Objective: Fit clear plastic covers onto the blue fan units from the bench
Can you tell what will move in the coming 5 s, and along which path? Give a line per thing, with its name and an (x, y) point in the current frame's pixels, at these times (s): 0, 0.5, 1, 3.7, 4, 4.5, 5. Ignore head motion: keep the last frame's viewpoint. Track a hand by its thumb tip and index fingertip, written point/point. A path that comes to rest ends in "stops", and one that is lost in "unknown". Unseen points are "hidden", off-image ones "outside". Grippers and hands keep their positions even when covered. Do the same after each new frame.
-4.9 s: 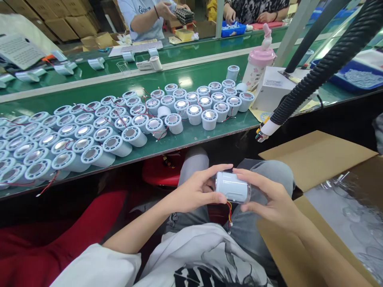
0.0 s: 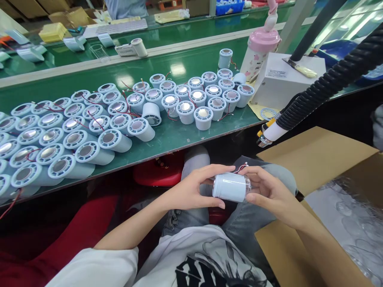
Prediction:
blue fan unit: (230, 187) (232, 188) (233, 190) (221, 60) stops
clear plastic cover: (235, 187) (238, 190) (239, 191) (221, 63) stops
blue fan unit: hidden hidden hidden (181, 155) (213, 186) (222, 181) (229, 184)
clear plastic cover: hidden hidden hidden (253, 186) (234, 172) (241, 177) (235, 186)
left hand: (227, 210)/(236, 168) (228, 211)/(239, 172) (228, 214)/(240, 177) (185, 142)/(186, 146) (224, 184)/(227, 183) (231, 184)/(232, 178) (230, 206)/(239, 175)
right hand: (244, 194)/(238, 175) (246, 178)/(240, 182) (244, 171)/(232, 197) (252, 195)/(243, 175) (236, 181)/(225, 177) (239, 186)/(234, 187) (242, 178)/(256, 192)

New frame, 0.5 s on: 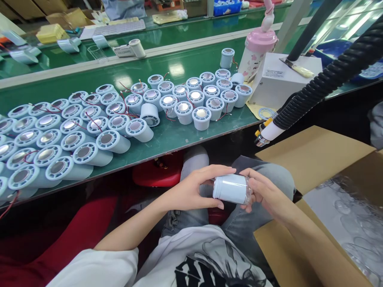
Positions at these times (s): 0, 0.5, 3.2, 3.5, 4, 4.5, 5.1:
blue fan unit: (230, 188) (231, 190) (218, 61) stops
clear plastic cover: (236, 190) (237, 190) (218, 63) stops
blue fan unit: hidden hidden (181, 156) (211, 186) (220, 181) (227, 184) (228, 183)
clear plastic cover: hidden hidden (251, 185) (233, 172) (239, 177) (234, 186) (233, 184)
left hand: (226, 211)/(237, 171) (226, 214)/(238, 177) (183, 143)/(184, 146) (223, 184)/(225, 183) (229, 184)/(230, 178) (228, 206)/(238, 175) (227, 204)/(234, 165)
right hand: (244, 177)/(239, 181) (242, 170)/(231, 196) (251, 195)/(241, 175) (234, 181)/(223, 177) (237, 186)/(232, 187) (240, 178)/(254, 192) (240, 198)/(237, 176)

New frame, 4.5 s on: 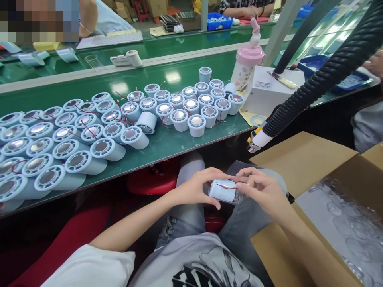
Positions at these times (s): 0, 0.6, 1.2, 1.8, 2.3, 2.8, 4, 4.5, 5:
blue fan unit: (223, 191) (224, 189) (225, 183) (29, 129) (34, 142) stops
blue fan unit: (135, 137) (135, 137) (135, 137) (135, 137) (135, 137) (160, 164) (221, 187) (221, 191) (222, 194)
left hand: (224, 212)/(233, 180) (223, 211)/(229, 171) (221, 202)/(227, 168) (56, 137)/(29, 127) (82, 145)/(63, 144) (165, 166)/(154, 155) (223, 204)/(225, 173) (221, 216)/(227, 173) (220, 220)/(228, 177)
right hand: (235, 184)/(249, 197) (236, 204)/(232, 182) (237, 196)/(236, 177) unknown

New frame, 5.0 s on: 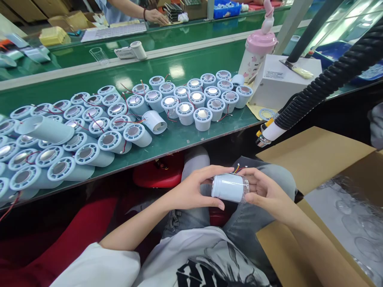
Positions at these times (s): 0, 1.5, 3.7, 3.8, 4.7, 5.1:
clear plastic cover: (234, 189) (233, 189) (203, 68) stops
blue fan unit: (228, 187) (228, 188) (203, 65) stops
blue fan unit: (138, 135) (138, 135) (148, 147) (153, 149) (222, 186) (224, 181)
clear plastic cover: hidden hidden hidden (261, 188) (230, 188) (230, 183)
left hand: (226, 213)/(235, 171) (226, 208)/(230, 168) (165, 152)/(148, 146) (167, 151)/(155, 148) (226, 207)/(232, 176) (226, 194)/(227, 166)

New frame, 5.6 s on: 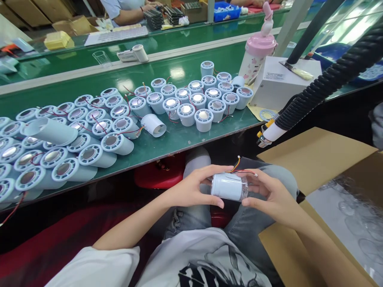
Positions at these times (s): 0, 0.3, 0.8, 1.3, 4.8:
blue fan unit: (227, 187) (227, 188) (228, 190) (228, 192) (205, 58)
clear plastic cover: (233, 187) (233, 189) (235, 192) (235, 195) (205, 60)
blue fan unit: (153, 125) (153, 125) (153, 125) (153, 125) (160, 133)
left hand: (226, 210)/(234, 169) (225, 212)/(234, 170) (224, 215)/(235, 173) (222, 217)/(237, 177) (169, 126)/(158, 127)
right hand: (240, 200)/(236, 176) (242, 195)/(237, 178) (243, 182)/(237, 181) (240, 174)/(232, 202) (320, 181)/(291, 156)

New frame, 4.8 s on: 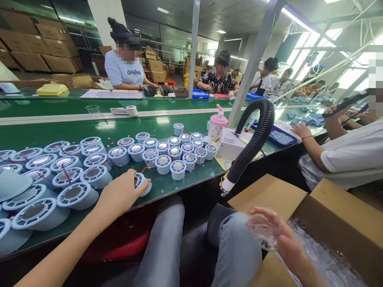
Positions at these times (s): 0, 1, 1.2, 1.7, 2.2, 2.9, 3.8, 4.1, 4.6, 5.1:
blue fan unit: (141, 184) (187, 252) (187, 251) (184, 262) (198, 251) (199, 250) (200, 257) (201, 258) (202, 259) (198, 251)
clear plastic cover: (263, 233) (208, 253) (209, 263) (210, 243) (207, 254) (207, 252) (208, 258) (209, 261) (211, 261) (206, 251)
left hand: (151, 179)/(140, 180) (198, 253)/(200, 243) (196, 244)/(199, 242) (198, 239)/(200, 253) (206, 283)/(209, 238) (200, 279)/(206, 227) outside/(210, 236) outside/(210, 237) outside/(210, 239) (198, 275)/(203, 227)
right hand: (275, 231)/(252, 207) (211, 256)/(205, 251) (207, 278)/(201, 245) (214, 255)/(200, 239) (212, 247)/(218, 263) (213, 272)/(210, 245) (215, 251)/(213, 241) (216, 240)/(213, 250) (216, 233)/(209, 278) (213, 276)/(205, 249)

